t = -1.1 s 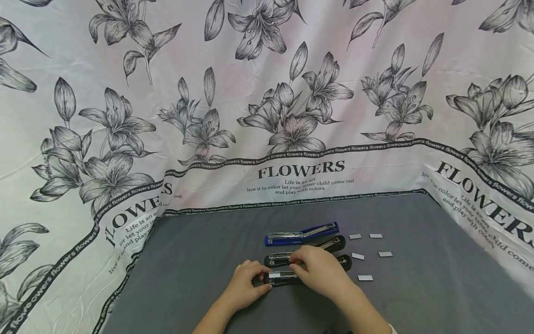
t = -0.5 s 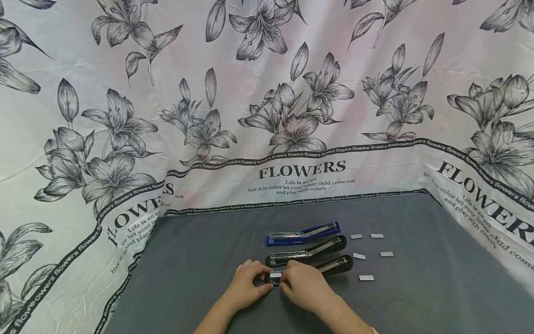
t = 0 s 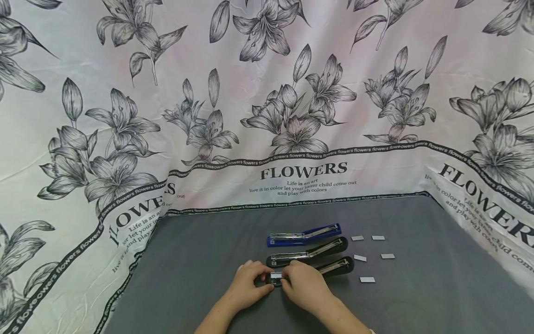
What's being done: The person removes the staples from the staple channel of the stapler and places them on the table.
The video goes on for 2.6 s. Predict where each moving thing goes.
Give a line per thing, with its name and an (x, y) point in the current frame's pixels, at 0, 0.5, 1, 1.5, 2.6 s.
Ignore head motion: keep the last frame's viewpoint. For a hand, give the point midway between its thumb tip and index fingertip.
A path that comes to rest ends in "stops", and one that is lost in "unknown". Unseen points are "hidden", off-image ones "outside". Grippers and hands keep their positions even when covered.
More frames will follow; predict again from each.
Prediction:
silver strip of staples: (276, 276) (274, 274) (274, 273) (276, 273) (315, 250)
right hand: (287, 279) (282, 273) (282, 269) (283, 272) (323, 250)

